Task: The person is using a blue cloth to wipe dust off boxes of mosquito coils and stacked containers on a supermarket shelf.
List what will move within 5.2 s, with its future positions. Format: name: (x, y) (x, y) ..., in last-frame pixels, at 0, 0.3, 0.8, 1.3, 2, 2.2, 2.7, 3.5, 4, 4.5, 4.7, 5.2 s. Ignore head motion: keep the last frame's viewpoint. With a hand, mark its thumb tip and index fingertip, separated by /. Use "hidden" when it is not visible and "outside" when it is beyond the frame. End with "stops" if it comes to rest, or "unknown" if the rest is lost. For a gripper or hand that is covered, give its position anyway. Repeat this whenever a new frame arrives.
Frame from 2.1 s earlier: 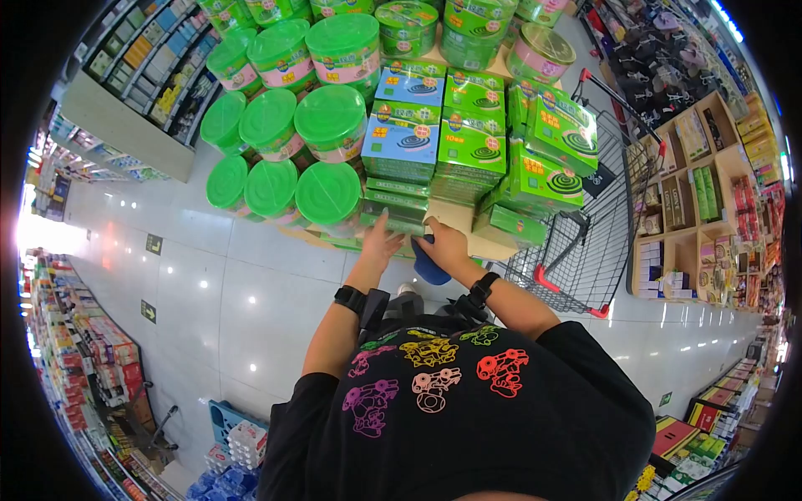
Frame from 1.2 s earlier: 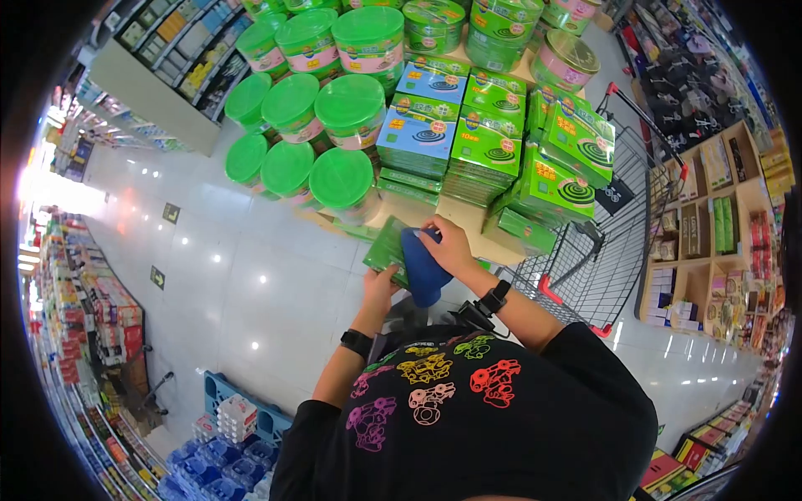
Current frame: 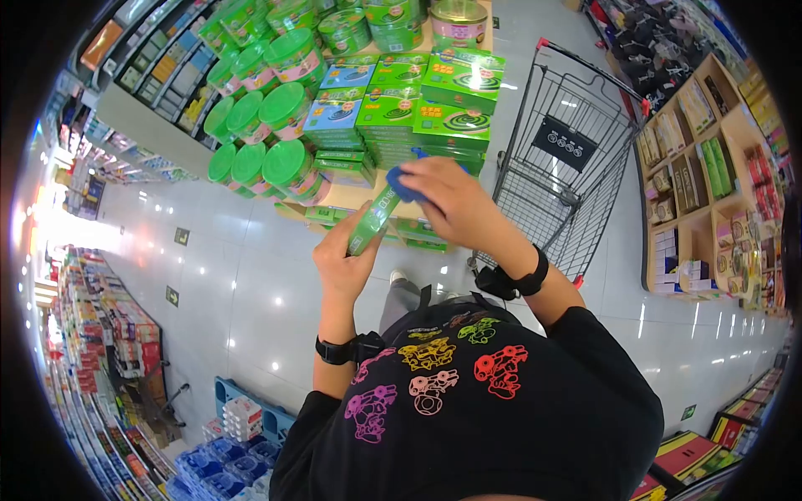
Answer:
blue cloth: (406, 183) (442, 218) (490, 229) (518, 212) (477, 250) (467, 259) (451, 211) (447, 247) (512, 213) (520, 232) (511, 245) (488, 270)
small blue and green mosquito coil box: (375, 220) (381, 211) (386, 196) (417, 180) (483, 210) (484, 206) (510, 221) (498, 225) (550, 200) (529, 218) (518, 226) (500, 241)
left hand: (378, 233)/(367, 208) (378, 232)/(368, 209) (343, 207)/(347, 179) (430, 176)/(466, 163) (437, 180)/(461, 171) (445, 183)/(475, 180) (467, 188)/(472, 177) (481, 218)/(491, 222) (531, 185)/(525, 183) (522, 208)/(521, 220) (510, 220)/(499, 232) (483, 247)/(478, 257)
right hand: (424, 200)/(410, 179) (452, 200)/(430, 173) (490, 225)/(480, 187) (531, 194)/(543, 152) (516, 203)/(508, 186) (523, 203)/(516, 186) (541, 223)/(544, 208) (497, 260)/(526, 225) (571, 209)/(566, 205) (538, 219)/(544, 222) (529, 230)/(536, 230) (512, 242)/(520, 241)

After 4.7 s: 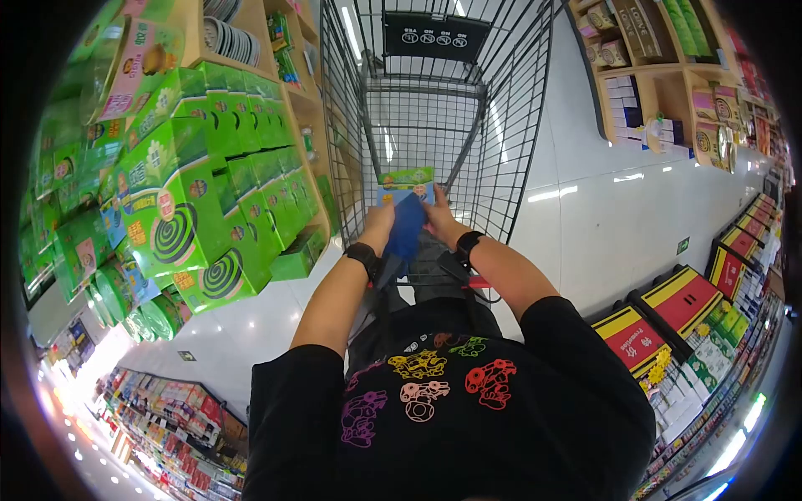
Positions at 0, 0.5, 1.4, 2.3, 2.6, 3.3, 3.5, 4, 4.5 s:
blue cloth: (405, 227) (397, 244) (408, 257) (185, 311) (188, 320) (123, 403) (133, 381) (132, 482) (137, 391)
small blue and green mosquito coil box: (406, 190) (396, 204) (393, 207) (393, 207) (393, 207) (393, 207) (393, 207) (393, 207) hidden
large green mosquito coil box: (169, 210) (169, 210) (169, 210) (156, 213) (156, 200) (177, 333) (192, 335) (196, 416) (149, 414)
left hand: (390, 198)/(385, 211) (379, 221)/(381, 229) (409, 240)/(399, 225) (145, 319)/(140, 269) (152, 323)/(150, 274) (111, 399)/(90, 389) (124, 379)/(104, 367) unknown
right hand: (419, 203)/(432, 186) (406, 220)/(418, 202) (413, 213)/(410, 214) (171, 282)/(185, 251) (175, 261)/(181, 228) (267, 430)/(206, 367) (280, 471)/(226, 408) (249, 466)/(215, 500) (222, 461)/(195, 496)

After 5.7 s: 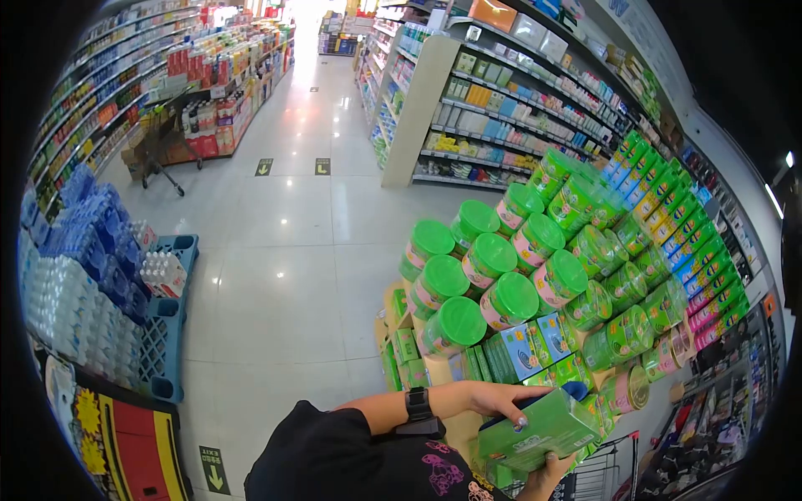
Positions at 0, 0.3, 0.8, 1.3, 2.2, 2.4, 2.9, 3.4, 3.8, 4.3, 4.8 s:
blue cloth: (571, 392) (477, 423) (495, 437) (467, 386) (416, 310) (392, 392) (384, 386) (542, 375) outside outside outside
large green mosquito coil box: (541, 432) (542, 423) (552, 421) (523, 413) (450, 366) (446, 363) (442, 352) (494, 416) outside outside outside
left hand: (522, 426)/(558, 396) (509, 413)/(542, 395) (502, 391)/(517, 405) (467, 334)/(499, 351) (354, 304)/(421, 314) (353, 315)/(421, 326) (396, 346)/(412, 319) (492, 378)/(504, 361) outside outside outside
right hand: (551, 453)/(571, 429) (548, 449)/(581, 430) (536, 457)/(581, 446) (504, 436)/(544, 447) (447, 401)/(465, 391) (439, 399)/(462, 385) (423, 396)/(437, 380) (528, 460)/(563, 429) outside outside outside

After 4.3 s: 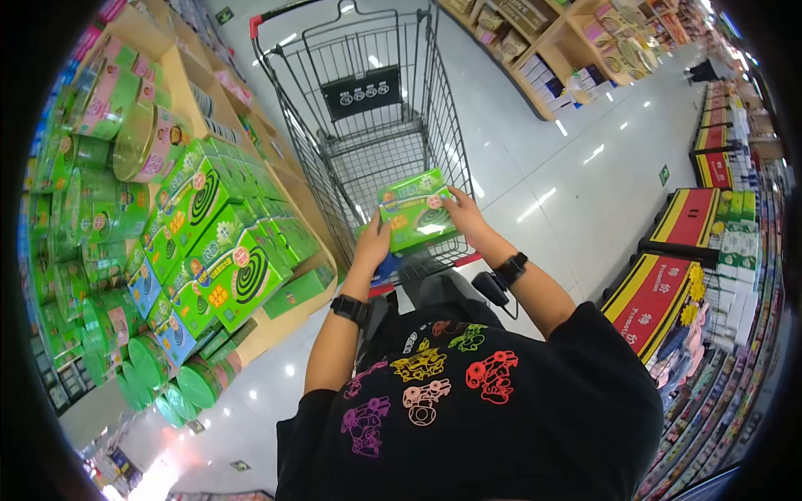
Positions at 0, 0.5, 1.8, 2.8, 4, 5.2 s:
blue cloth: (385, 268) (408, 258) (416, 254) (299, 358) (229, 443) (418, 394)
large green mosquito coil box: (417, 212) (423, 216) (427, 230) stops
large green mosquito coil box: (298, 289) (298, 289) (298, 289) (297, 285) (378, 267) (435, 238)
left hand: (389, 222)/(379, 209) (408, 236)/(410, 242) (417, 247)/(415, 242) (290, 346)/(262, 315) (213, 450)/(179, 403) (462, 362)/(463, 349)
right hand: (443, 200)/(442, 192) (431, 199)/(439, 198) (417, 225)/(413, 227) (315, 306)/(303, 280) (422, 327)/(395, 262) (469, 310)/(510, 290)

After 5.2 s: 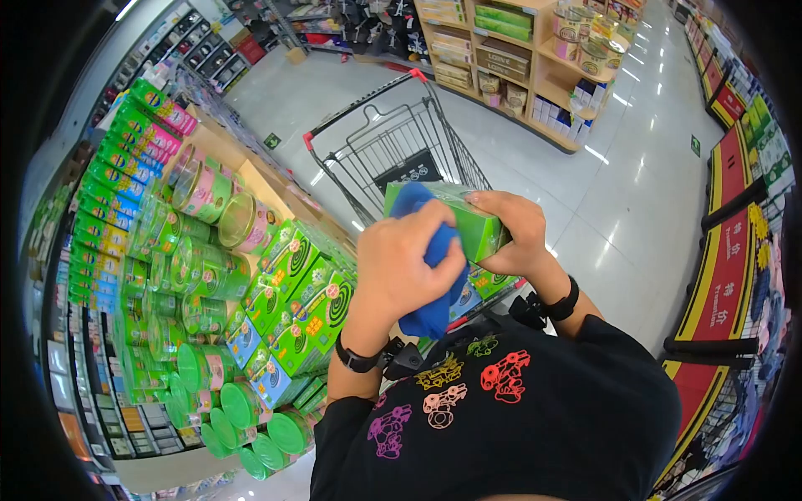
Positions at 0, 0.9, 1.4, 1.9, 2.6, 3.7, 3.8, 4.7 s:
blue cloth: (432, 269) (439, 281) (407, 252) (396, 188) (409, 180) (465, 268) (476, 274) (463, 277)
large green mosquito coil box: (451, 219) (442, 218) (457, 211) (492, 144) (460, 173) (476, 156) (477, 172) (446, 248)
left hand: (453, 240)/(444, 223) (465, 237)/(466, 203) (426, 211)/(415, 179) (362, 196)/(333, 180) (446, 212)/(442, 184) (468, 255)/(448, 197) (471, 261)/(457, 215) (448, 268)/(446, 264)
right hand: (470, 237)/(476, 201) (466, 239)/(471, 205) (471, 229)/(478, 195) (527, 140)/(507, 132) (487, 170)/(457, 165) (505, 161)/(501, 147) (493, 174)/(500, 158) (440, 229)/(455, 224)

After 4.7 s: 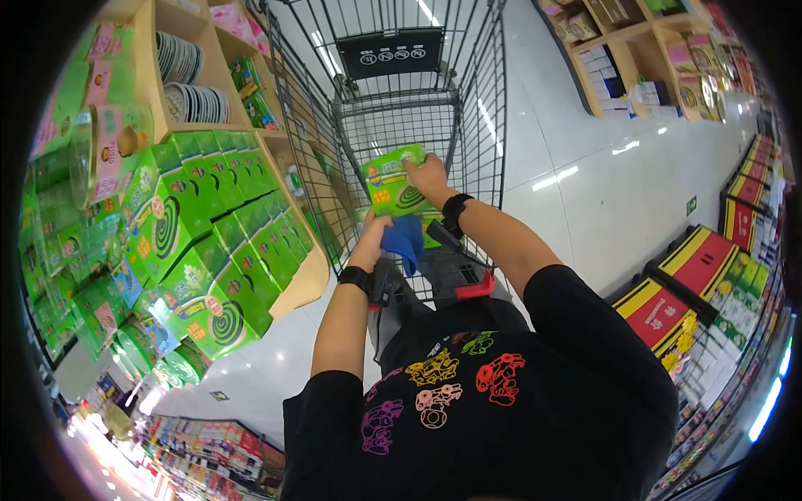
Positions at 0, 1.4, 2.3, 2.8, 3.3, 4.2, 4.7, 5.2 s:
blue cloth: (403, 240) (414, 214) (384, 338) (297, 376) (250, 394) (240, 389) (244, 394) (247, 390)
large green mosquito coil box: (399, 180) (424, 161) (419, 172) stops
left hand: (390, 222)/(390, 208) (413, 196)/(404, 171) (382, 330)/(393, 322) (284, 372)/(287, 365) (233, 392)/(228, 383) (226, 388)/(219, 377) (228, 390)/(222, 378) (233, 385)/(229, 374)
right hand: (401, 163)/(425, 158) (441, 159)/(453, 157) outside outside outside unknown

